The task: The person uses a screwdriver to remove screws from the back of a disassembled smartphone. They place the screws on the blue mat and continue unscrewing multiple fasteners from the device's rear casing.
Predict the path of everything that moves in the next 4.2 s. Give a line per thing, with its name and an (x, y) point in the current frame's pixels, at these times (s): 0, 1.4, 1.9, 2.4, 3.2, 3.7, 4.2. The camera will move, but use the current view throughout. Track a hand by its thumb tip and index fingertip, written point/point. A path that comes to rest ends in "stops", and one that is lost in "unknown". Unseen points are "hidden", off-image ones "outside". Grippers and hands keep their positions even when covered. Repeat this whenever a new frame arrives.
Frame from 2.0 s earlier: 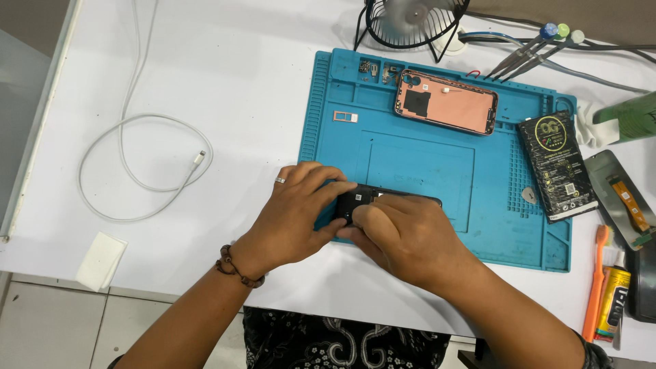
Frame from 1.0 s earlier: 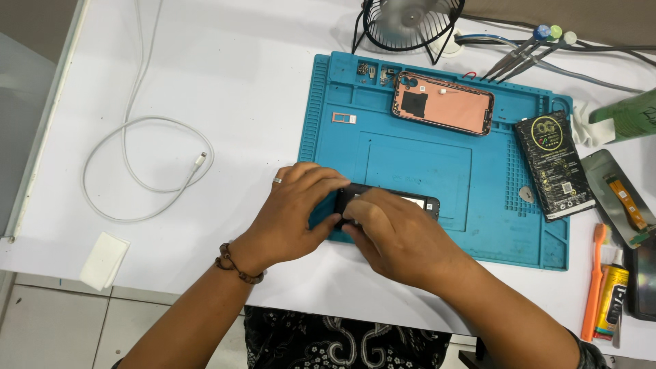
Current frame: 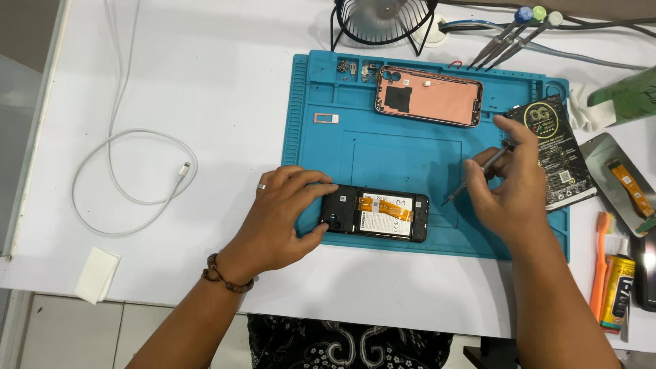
silver precision screwdriver: (482, 171) (482, 173) (474, 181) (399, 213) hidden hidden hidden
left hand: (325, 226)/(336, 191) (348, 141)/(350, 141) (344, 188)/(340, 183) (327, 220)/(314, 196) (325, 236)/(322, 219) (316, 249)/(316, 227) (312, 248)/(313, 230)
right hand: (469, 164)/(497, 122) (471, 169)/(497, 124) (465, 180)/(518, 136) (387, 218)/(426, 184) (347, 226)/(359, 226) (317, 229)/(326, 225) (344, 235)/(317, 234)

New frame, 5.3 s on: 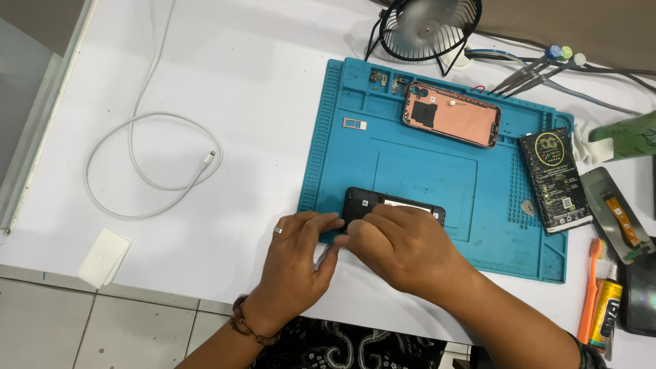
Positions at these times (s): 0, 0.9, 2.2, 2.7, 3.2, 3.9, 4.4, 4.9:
black smartphone with exposed battery: (392, 204) (392, 204) (392, 204) (408, 221) (411, 207) (423, 196) (429, 211) (426, 213)
silver precision screwdriver: hidden hidden (517, 205) (542, 220) (573, 240) stops
left hand: (338, 242)/(337, 219) (335, 241)/(335, 219) (363, 246)/(373, 203) (376, 239)/(401, 205) (397, 226)/(402, 197) (399, 193)/(407, 180) (402, 199)/(409, 182) (403, 211)/(413, 180)
right hand: (337, 239)/(372, 244) (340, 232)/(364, 236) (507, 212)/(520, 213) (482, 231)/(498, 209) (436, 219)/(430, 204) (452, 203)/(446, 191) (455, 214)/(445, 206) (451, 216)/(440, 204)

